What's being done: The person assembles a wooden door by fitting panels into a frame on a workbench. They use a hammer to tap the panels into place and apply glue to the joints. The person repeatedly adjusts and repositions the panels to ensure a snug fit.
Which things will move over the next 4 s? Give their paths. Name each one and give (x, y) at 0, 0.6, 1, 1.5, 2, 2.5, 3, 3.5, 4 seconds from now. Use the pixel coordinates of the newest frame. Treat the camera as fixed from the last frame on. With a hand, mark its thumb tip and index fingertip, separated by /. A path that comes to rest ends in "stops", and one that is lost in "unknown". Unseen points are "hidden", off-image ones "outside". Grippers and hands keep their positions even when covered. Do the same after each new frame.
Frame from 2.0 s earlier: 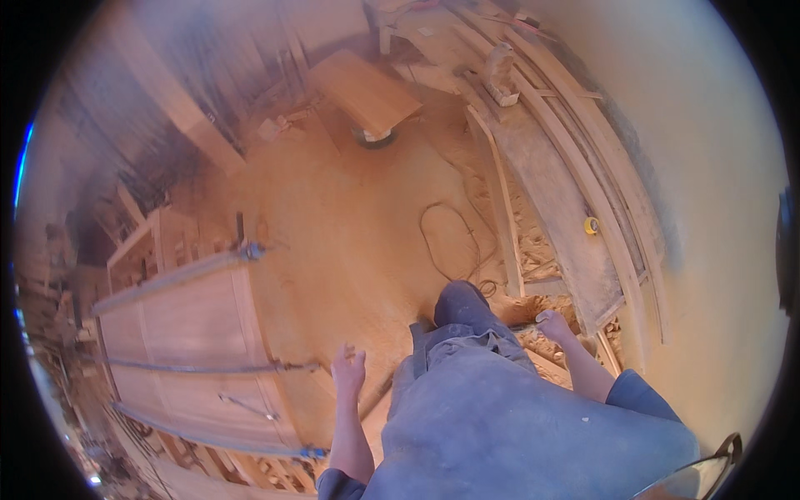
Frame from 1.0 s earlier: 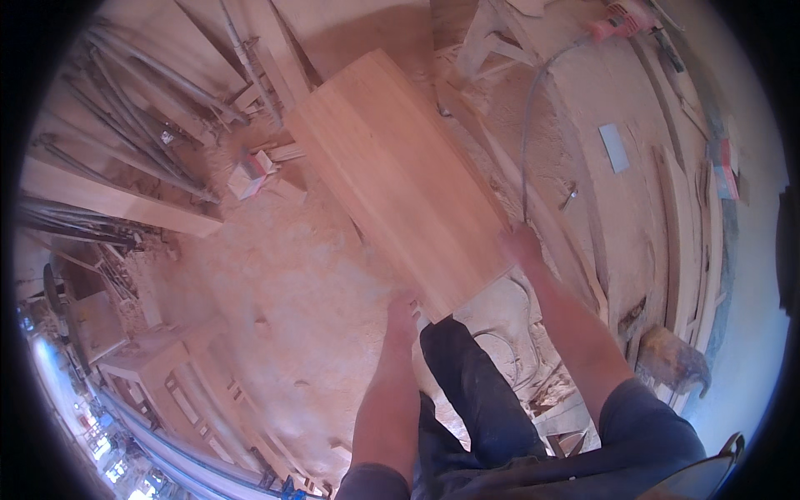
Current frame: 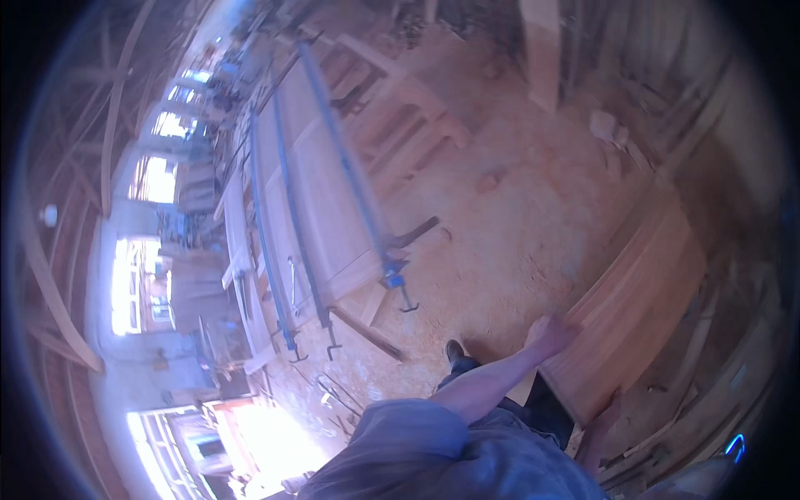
light wooden door panel: (629, 306) (318, 324) (233, 326) (240, 315) (238, 352) (189, 397) (179, 382) (182, 359) (203, 350)
left hand: (576, 327)/(562, 331) (366, 362)/(376, 367) (302, 354)/(317, 364) (296, 354)/(308, 359) (273, 376)/(284, 379) (239, 407)/(244, 401) (218, 399)/(225, 395) (211, 355)/(217, 350) (227, 334)/(233, 333)
right hand: (620, 391)/(616, 381) (467, 371)/(468, 376) (334, 318)/(346, 320) (325, 317)/(337, 315) (302, 351)/(311, 348) (245, 378)/(256, 379) (227, 371)/(232, 364) (230, 361)/(233, 361) (250, 385)/(254, 382)

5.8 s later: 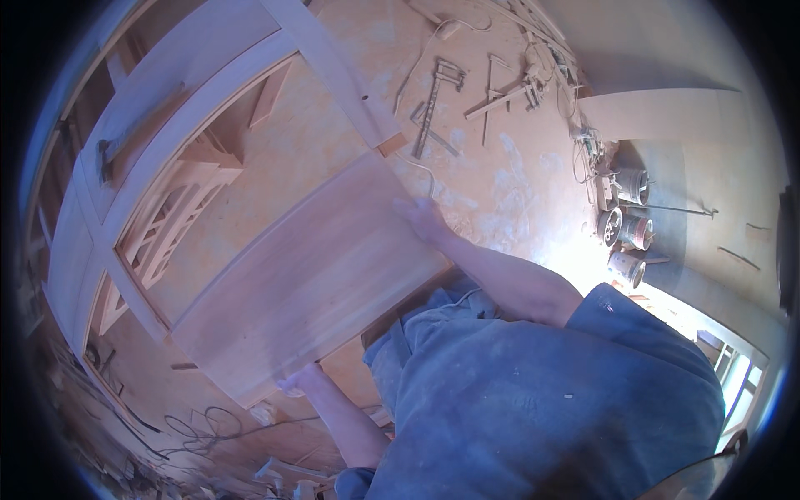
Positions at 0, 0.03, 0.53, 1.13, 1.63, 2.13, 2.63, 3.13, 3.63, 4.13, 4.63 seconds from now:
light wooden door panel: (312, 278) (312, 276) (303, 272) (272, 279) (262, 281) (267, 287) (262, 259) (286, 251) (268, 241) (210, 260) (210, 260)
wooden-handled hammer: (135, 135) (135, 135) (135, 135) (135, 135) (135, 135) (114, 159) (361, 281) (395, 329) (375, 321) (335, 318) (325, 329)
left hand: (274, 378)/(275, 363) (274, 377)/(275, 363) (274, 356)/(273, 342) (266, 342)/(268, 322) (282, 335)/(290, 318) (306, 333)/(310, 329) (297, 330)/(305, 325) (279, 320)/(286, 310) (273, 324)/(287, 322) (126, 281)/(138, 280) (120, 270)/(139, 278)
right hand: (397, 204)/(402, 212) (396, 202)/(401, 210) (393, 190)/(402, 203) (409, 167)/(401, 176) (265, 97)/(262, 76) (166, 144)/(165, 134) (374, 309)/(383, 313) (387, 323)/(396, 336) (371, 317)/(379, 328) (368, 333)/(375, 342) (357, 347)/(362, 352)

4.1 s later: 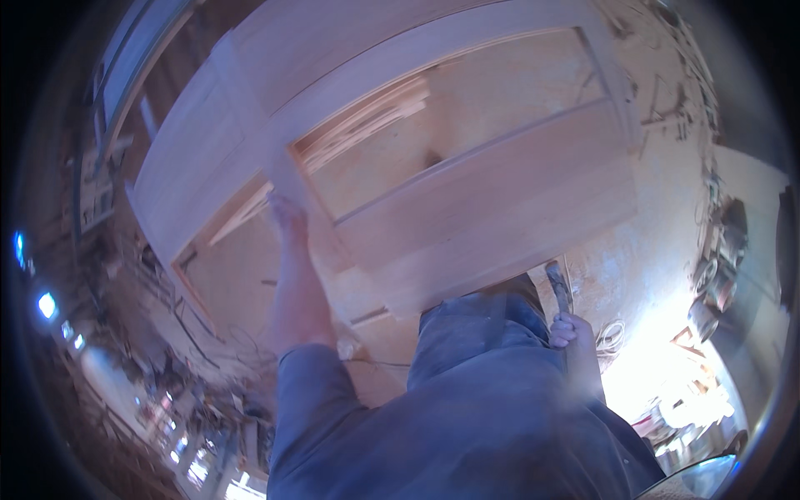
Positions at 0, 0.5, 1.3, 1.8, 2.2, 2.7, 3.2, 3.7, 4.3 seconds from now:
wooden-handled hammer: (561, 296) (548, 303) (501, 303) (525, 306) (549, 299) (581, 268) (577, 231) (591, 214) (589, 222)
left hand: (278, 185)/(288, 186) (284, 173)/(301, 186) (284, 169)/(303, 178) (302, 178)/(299, 186) (294, 175)/(288, 180) (281, 181)/(282, 187) (281, 188)/(285, 196) (281, 196)/(265, 192) (452, 68)/(422, 26)
right hand: (565, 314)/(571, 324) (552, 324)/(557, 330) (508, 322)/(516, 337) (528, 309)/(533, 323) (536, 291)/(542, 306) (548, 267)/(559, 281) (549, 238)/(558, 254) (561, 229)/(568, 245) (557, 236)/(564, 248)

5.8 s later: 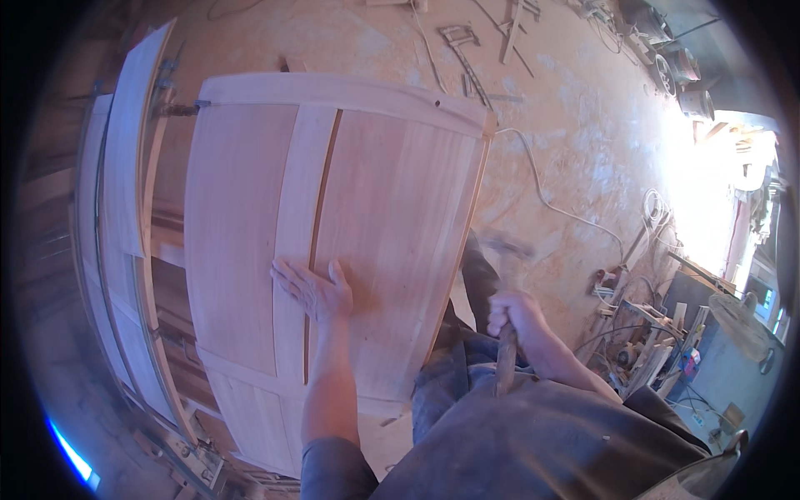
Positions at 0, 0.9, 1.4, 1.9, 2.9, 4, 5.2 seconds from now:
wooden-handled hammer: (508, 287) (506, 255) (507, 264) (499, 303) (491, 342) (490, 303) (553, 83)
right hand: (497, 300)/(507, 304) (499, 272)/(510, 280) (502, 283)/(516, 286) (501, 311)/(511, 315) (491, 335)/(503, 336) (497, 302)/(510, 309) (552, 112)/(559, 113)

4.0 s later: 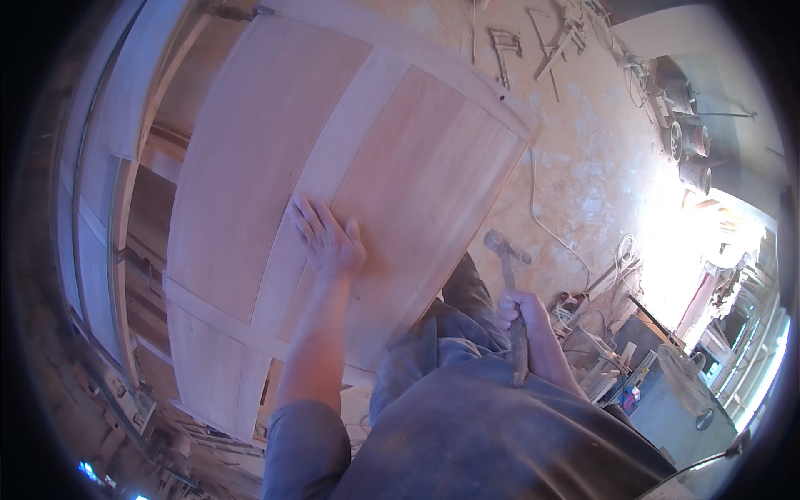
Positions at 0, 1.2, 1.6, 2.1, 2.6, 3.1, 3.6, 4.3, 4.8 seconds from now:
wooden-handled hammer: (512, 287) (622, 127) (566, 68) (495, 94) (392, 172) (382, 170) stops
left hand: (351, 224)/(312, 200) (349, 200)/(305, 201) (354, 206)/(312, 204) (380, 189)/(340, 197) (445, 254)/(412, 259) (452, 225)/(421, 232) (478, 177)/(449, 188) (479, 80)/(444, 92) (462, 58)/(444, 79)
right hand: (503, 290)/(514, 299) (592, 144)/(597, 147) (566, 111)/(565, 105) (501, 114)/(496, 106) (473, 158)/(468, 146) (584, 156)/(576, 146) (619, 75)/(612, 67) outside outside

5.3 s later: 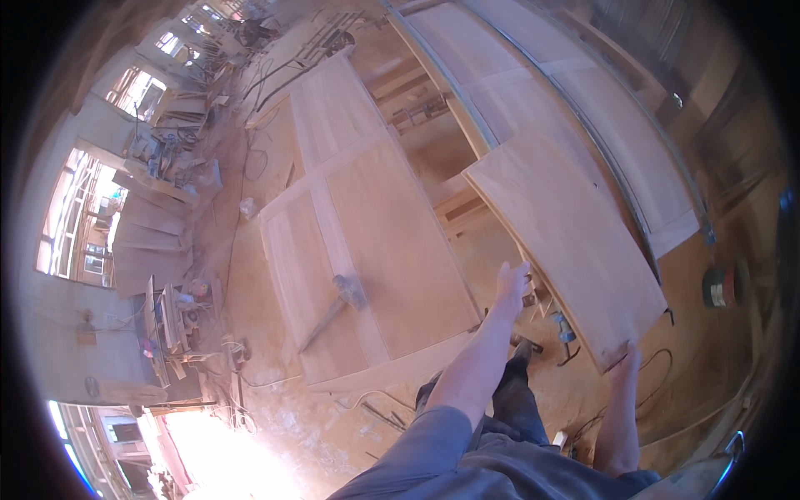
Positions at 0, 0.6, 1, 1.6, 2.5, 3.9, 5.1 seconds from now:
light wooden door panel: (569, 244) (517, 304) (290, 386) (218, 413) (177, 307) (249, 174) (246, 170)
left hand: (528, 266)/(526, 266) (490, 323)/(493, 318) (301, 403)/(312, 391) (240, 444)/(240, 429) (186, 331)/(192, 323) (246, 170)/(256, 170) (240, 168)/(250, 172)
right hand: (633, 341)/(625, 338) (619, 381)/(608, 378) (476, 379)/(472, 367) (314, 364)/(320, 361) (249, 321)/(253, 329) (261, 244)/(263, 250) (262, 246)/(255, 250)

